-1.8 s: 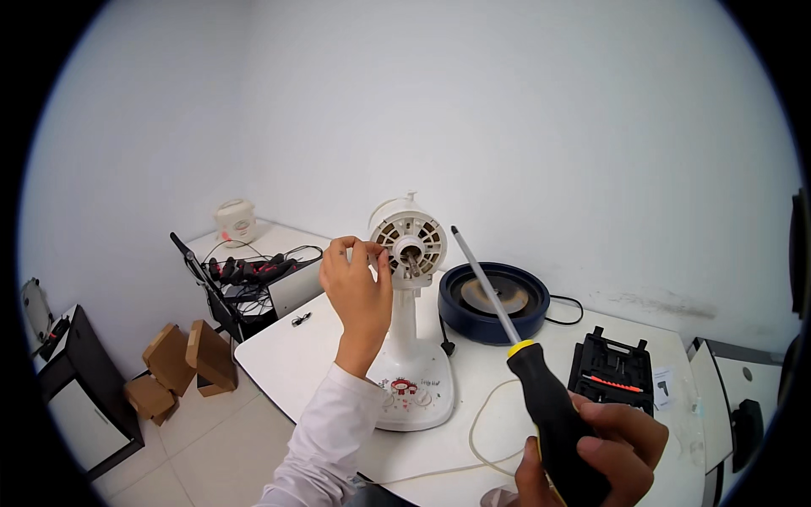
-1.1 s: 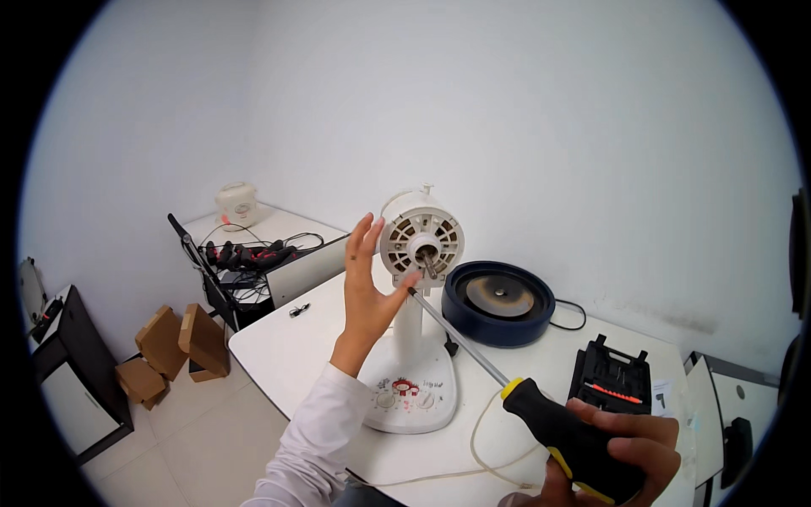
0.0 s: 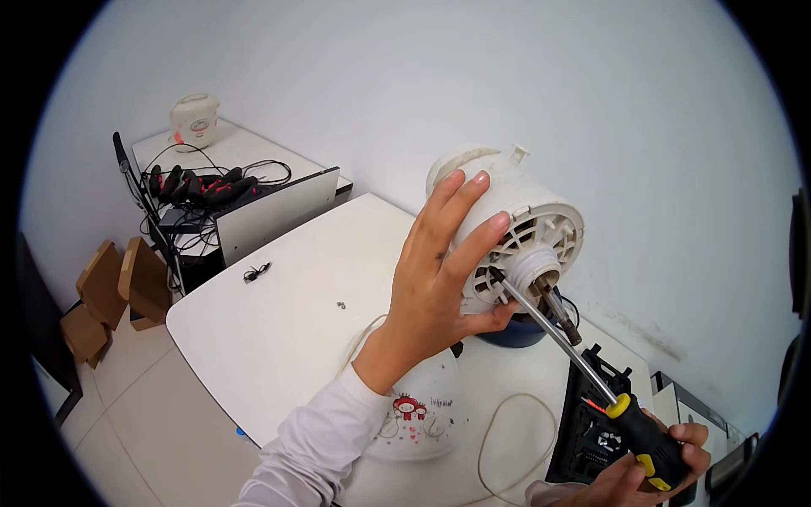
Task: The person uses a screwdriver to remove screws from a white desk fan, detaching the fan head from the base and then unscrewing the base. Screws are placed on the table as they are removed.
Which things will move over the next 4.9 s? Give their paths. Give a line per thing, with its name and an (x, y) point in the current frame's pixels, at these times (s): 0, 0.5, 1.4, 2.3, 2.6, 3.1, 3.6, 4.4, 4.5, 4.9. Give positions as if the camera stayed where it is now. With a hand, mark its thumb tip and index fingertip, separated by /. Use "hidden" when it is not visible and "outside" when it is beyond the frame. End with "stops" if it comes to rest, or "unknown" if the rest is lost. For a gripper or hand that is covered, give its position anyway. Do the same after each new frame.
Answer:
black and yellow screwdriver: (615, 403) (606, 405) (608, 398) (598, 414) (607, 406) (610, 393) (612, 398) (626, 399) (631, 403) (617, 407)
right hand: (643, 471)/(693, 445) (625, 483)/(682, 460) (619, 470)/(678, 448) (597, 492)/(659, 494) (613, 484)/(674, 476) (628, 461)/(682, 439) (626, 467)/(680, 448) (639, 468)/(678, 464) (641, 472)/(679, 470) (619, 488)/(678, 479)

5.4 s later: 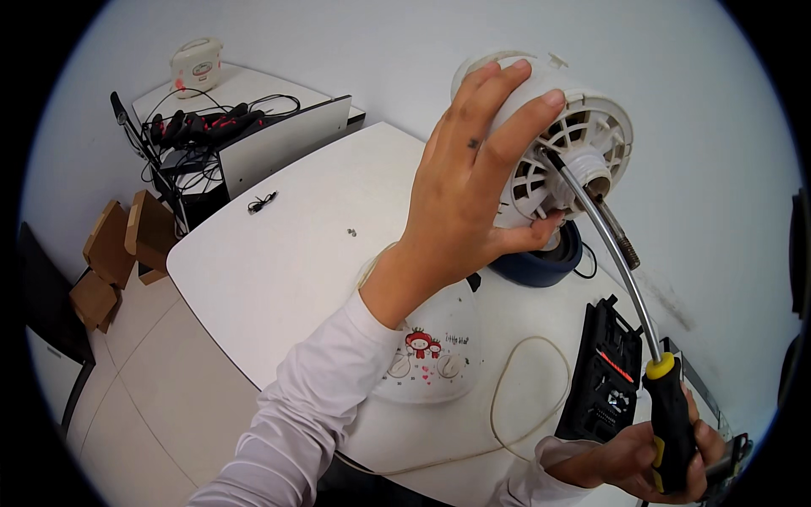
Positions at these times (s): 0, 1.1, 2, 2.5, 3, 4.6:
black and yellow screwdriver: (656, 357) (673, 392) (723, 329) (730, 325) (661, 370) (673, 471)
left hand: (553, 211)/(550, 97) (560, 230)/(549, 108) (369, 160)/(364, 155) (354, 235)/(356, 231) (347, 232)/(351, 229) (344, 245)/(353, 223)
right hand: (650, 454)/(705, 456) (655, 491)/(705, 483) (724, 403)/(738, 406) (721, 403)/(732, 391) (706, 400)/(746, 365) (682, 493)/(717, 457)

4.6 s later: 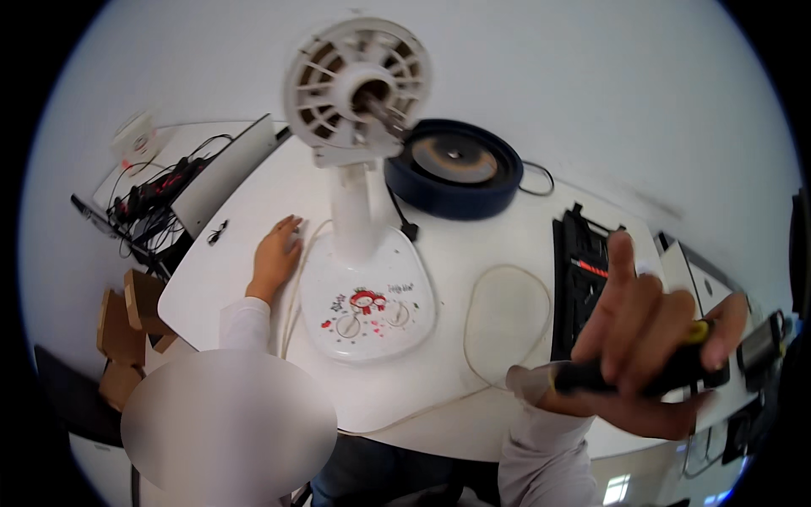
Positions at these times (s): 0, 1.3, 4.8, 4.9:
black and yellow screwdriver: (634, 373) (601, 476) hidden (610, 309)

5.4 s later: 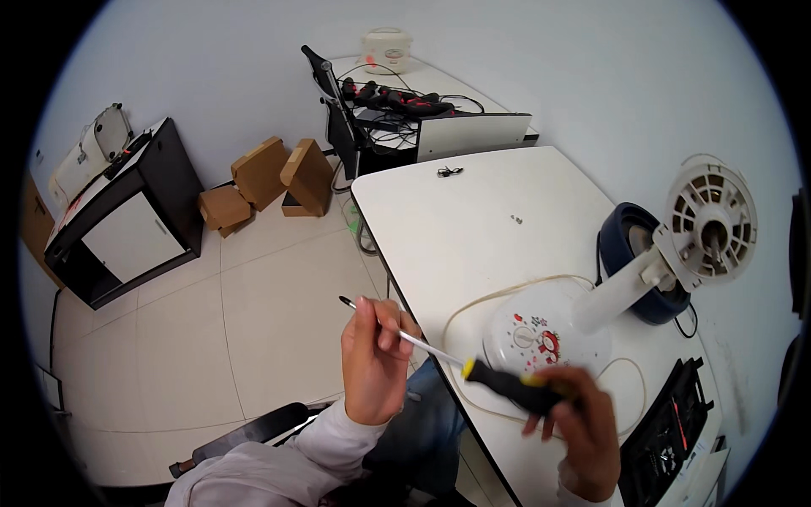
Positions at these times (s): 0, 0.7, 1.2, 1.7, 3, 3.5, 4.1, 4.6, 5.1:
black and yellow screwdriver: (463, 365) (651, 421) (648, 400) (646, 395) (676, 376) stops
left hand: (367, 303)/(402, 332) (532, 343)/(531, 306) (646, 278)/(647, 253) (640, 283)/(641, 255) (635, 276)/(626, 245) stops
right hand: (558, 408)/(543, 377) (644, 461)/(667, 438) (635, 436)/(660, 417) (638, 431)/(656, 411) (689, 410)/(692, 389) stops

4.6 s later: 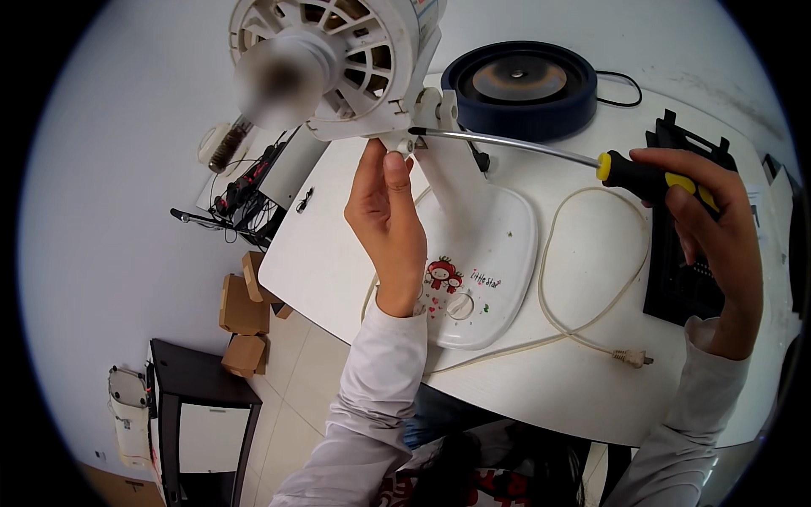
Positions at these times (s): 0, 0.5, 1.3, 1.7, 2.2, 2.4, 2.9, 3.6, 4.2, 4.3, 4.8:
black and yellow screwdriver: (594, 164) (596, 170) (591, 169) (592, 169) (588, 173) (584, 175) (585, 173) (584, 173) (581, 174) (584, 175) (590, 174)
right hand: (660, 189)/(638, 162) (666, 190)/(641, 160) (658, 187)/(634, 162) (659, 188)/(634, 163) (652, 175)/(623, 168) (646, 174)/(616, 171) (647, 174)/(619, 165) (646, 174)/(617, 166) (639, 176)/(613, 171) (641, 178)/(616, 171) (643, 202)/(627, 165)

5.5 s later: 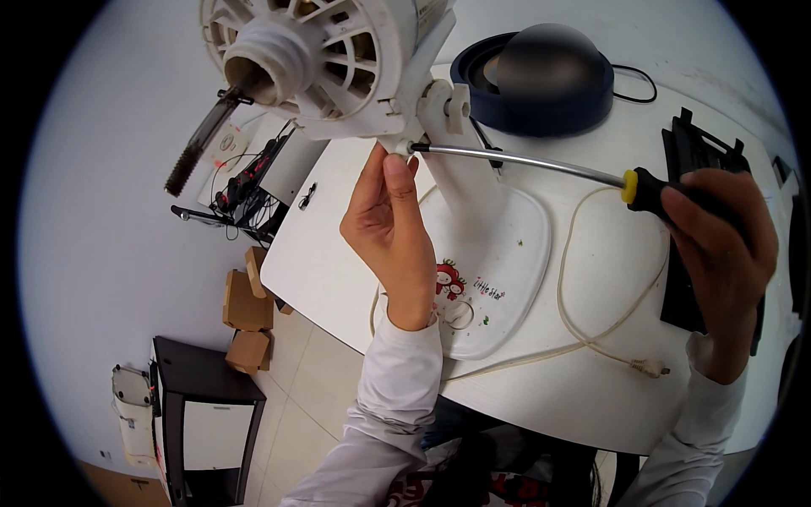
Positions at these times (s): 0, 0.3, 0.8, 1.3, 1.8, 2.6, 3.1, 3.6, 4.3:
black and yellow screwdriver: (620, 183) (620, 196) (619, 201) (626, 204) (647, 201) (631, 249) (631, 233) (618, 233) (616, 219)
left hand: (394, 158)/(389, 136) (396, 156)/(387, 133) (391, 159)/(390, 137) (638, 248)/(656, 203) (684, 246)/(694, 207) (701, 284)/(705, 257) (702, 278)/(701, 254) (694, 273)/(694, 251) (692, 263)/(682, 202)
right hand: (674, 226)/(670, 196) (669, 253)/(684, 181) (688, 255)/(693, 220) (675, 259)/(685, 238) (788, 279)/(757, 236) (687, 343)/(704, 243) (684, 329)/(690, 234) (676, 326)/(679, 233) (667, 286)/(675, 236)

